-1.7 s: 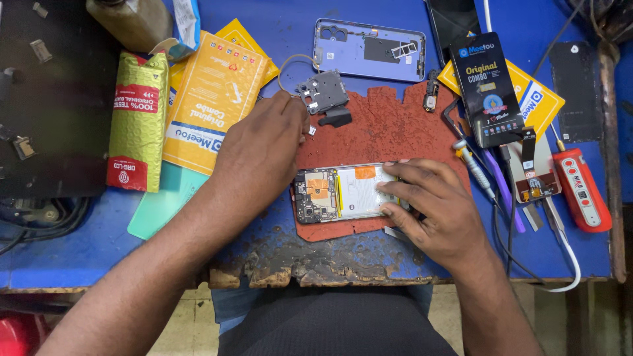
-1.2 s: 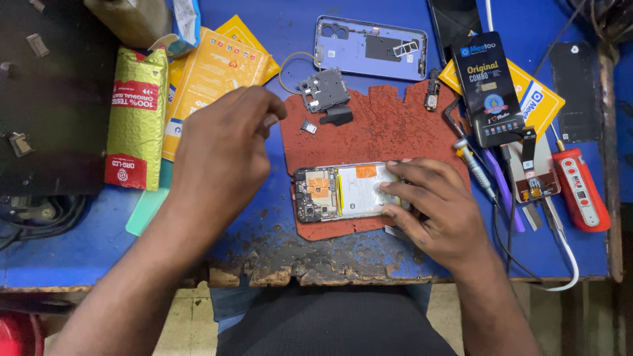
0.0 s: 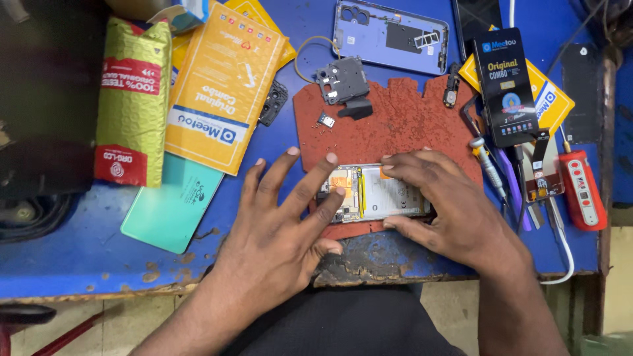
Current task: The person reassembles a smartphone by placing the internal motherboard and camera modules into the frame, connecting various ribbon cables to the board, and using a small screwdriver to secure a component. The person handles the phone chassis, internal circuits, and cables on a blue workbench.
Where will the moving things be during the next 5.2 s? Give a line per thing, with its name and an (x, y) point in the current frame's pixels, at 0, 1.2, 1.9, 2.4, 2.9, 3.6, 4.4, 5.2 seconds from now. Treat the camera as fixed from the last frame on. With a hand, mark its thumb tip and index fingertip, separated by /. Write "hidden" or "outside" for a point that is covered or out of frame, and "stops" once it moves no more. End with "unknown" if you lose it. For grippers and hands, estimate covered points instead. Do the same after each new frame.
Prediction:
purple phone back cover: (390, 38) (390, 38) (405, 25) (412, 103) (405, 127) (404, 125) (415, 109) (413, 107)
SIM card tray: (426, 40) (426, 40) (441, 34) (450, 103) (443, 121) (442, 121) (450, 123) (447, 124)
right hand: (387, 227)/(386, 167) (416, 114)/(428, 61) (416, 66)/outside (424, 142)/(443, 47) (418, 161)/(429, 81) (419, 161)/(430, 82) (425, 141)/(447, 71) (421, 140)/(436, 96)

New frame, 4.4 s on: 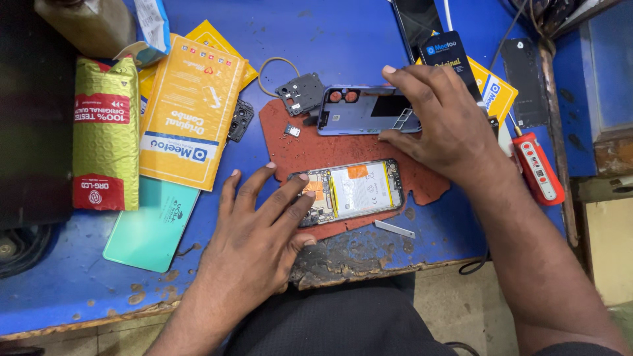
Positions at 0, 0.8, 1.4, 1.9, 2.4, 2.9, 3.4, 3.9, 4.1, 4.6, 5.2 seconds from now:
purple phone back cover: (370, 110) (369, 108) (372, 107) (372, 117) (371, 137) (371, 135) (387, 109) (372, 116) (375, 113) (439, 87) (441, 115)
SIM card tray: (403, 119) (402, 121) (405, 119) (405, 124) (403, 131) (401, 138) (399, 145) stops
right hand: (385, 138)/(389, 71) (381, 138)/(385, 95) (383, 138)/(394, 89) (396, 141)/(396, 84) (418, 139)/(404, 127) (408, 145)/(395, 125) (429, 132)/(417, 108) (417, 128)/(403, 111) (416, 133)/(403, 111) (450, 126)/(447, 108) (438, 158)/(439, 125)

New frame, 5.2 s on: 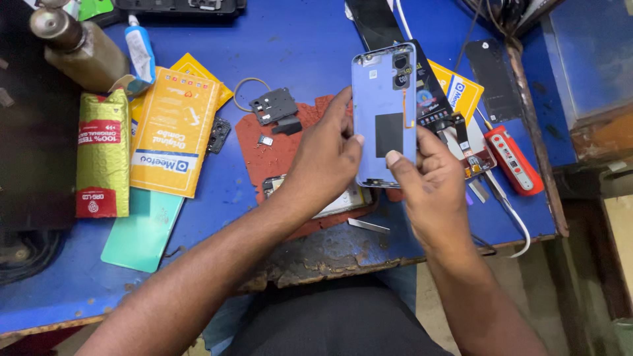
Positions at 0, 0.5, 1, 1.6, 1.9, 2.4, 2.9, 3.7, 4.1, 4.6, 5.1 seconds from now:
purple phone back cover: (385, 115) (374, 121) (371, 120) (447, 100) (437, 103) (323, 206) (330, 254) (324, 255) (323, 253) (313, 250) (311, 252)
left hand: (360, 141)/(354, 83) (353, 99)/(352, 98) (348, 103)/(344, 113) (323, 112)/(323, 109) (263, 164)/(264, 157) (271, 231)/(258, 190) (281, 280)/(281, 260) (280, 279)/(278, 262) (295, 299)/(279, 248) (286, 289)/(288, 234) (288, 285)/(288, 234)
right hand: (390, 155)/(389, 124) (379, 164)/(384, 128) (386, 157)/(390, 122) (455, 142)/(458, 111) (470, 138)/(422, 109) (349, 236)/(341, 187) (359, 264)/(331, 230) (357, 264)/(325, 226) (367, 264)/(323, 231) (352, 254)/(311, 229) (360, 246)/(316, 228)

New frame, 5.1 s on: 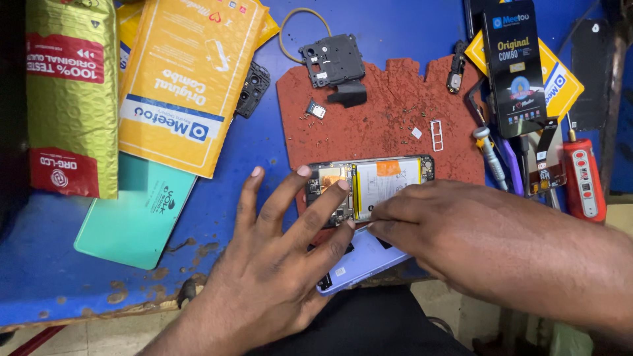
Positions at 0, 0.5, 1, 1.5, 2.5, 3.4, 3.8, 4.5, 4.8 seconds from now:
left hand: (330, 289)/(343, 233) (325, 287)/(344, 234) (324, 287)/(344, 232) (324, 289)/(345, 231) (322, 260)/(344, 225) (334, 255)/(345, 222) (320, 262)/(347, 223) (311, 270)/(346, 220) (308, 267)/(347, 218)
right hand: (428, 262)/(373, 227) (428, 253)/(374, 223) (432, 255)/(374, 222) (432, 255)/(374, 220) (433, 255)/(373, 219) (436, 266)/(374, 218) (433, 262)/(376, 220) (421, 267)/(379, 227) (408, 263)/(379, 228)

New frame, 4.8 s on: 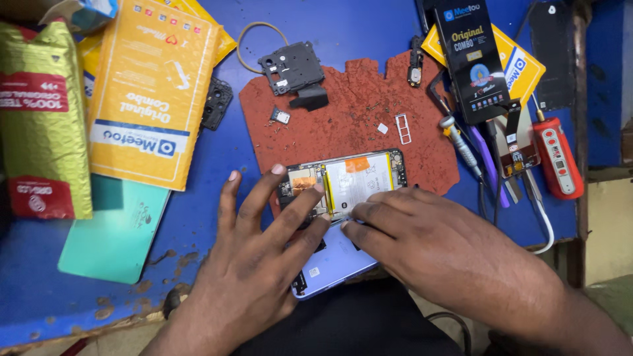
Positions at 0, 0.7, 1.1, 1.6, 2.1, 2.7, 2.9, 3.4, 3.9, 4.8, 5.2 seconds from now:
purple phone back cover: (342, 257) (355, 254) (359, 252) (356, 253) stops
black motherboard cover plate: (217, 104) (217, 104) (217, 104) (217, 104) (217, 104) (217, 104) (217, 104) (235, 83) (306, 84) (310, 206) (329, 188)
yellow Meetoo envelope: (153, 93) (153, 93) (153, 93) (153, 93) (153, 93) (153, 93) (153, 93) (151, 64) (154, 96) stops
left hand: (288, 272)/(320, 221) (297, 254)/(328, 216) (275, 268)/(315, 219) (284, 237)/(300, 196) (285, 234)/(297, 198) (272, 224)/(279, 189) (277, 223)/(284, 187) (275, 224)/(280, 187) (253, 216)/(243, 176) (283, 216)/(294, 178) (241, 208)/(240, 173)
right hand: (380, 260)/(350, 228) (376, 257)/(363, 231) (381, 253)/(368, 230) (358, 280)/(361, 234) (379, 257)/(389, 223) (341, 90)/(334, 71) (272, 92)/(269, 65) (242, 89)/(244, 20) (342, 101)/(356, 73) (322, 251)/(307, 215) (349, 227)/(325, 193)

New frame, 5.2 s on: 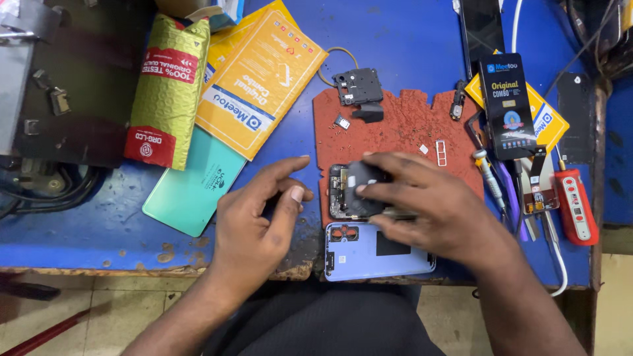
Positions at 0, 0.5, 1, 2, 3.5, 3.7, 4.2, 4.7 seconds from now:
black motherboard cover plate: (367, 189) (351, 192) (352, 191) (356, 192) (353, 193) stops
left hand: (297, 187)/(301, 159) (302, 193)/(308, 168) (315, 220)/(335, 203) (325, 237)/(335, 224) (325, 231)/(340, 200) (335, 224)/(340, 192) (343, 228)/(345, 196) (349, 228)/(349, 189)
right hand: (380, 225)/(365, 190) (365, 227)/(351, 197) (364, 228)/(345, 199) (360, 219)/(348, 195) (370, 219)/(355, 200) (375, 219)/(355, 202) (378, 220)/(353, 199) (379, 208)/(371, 192)

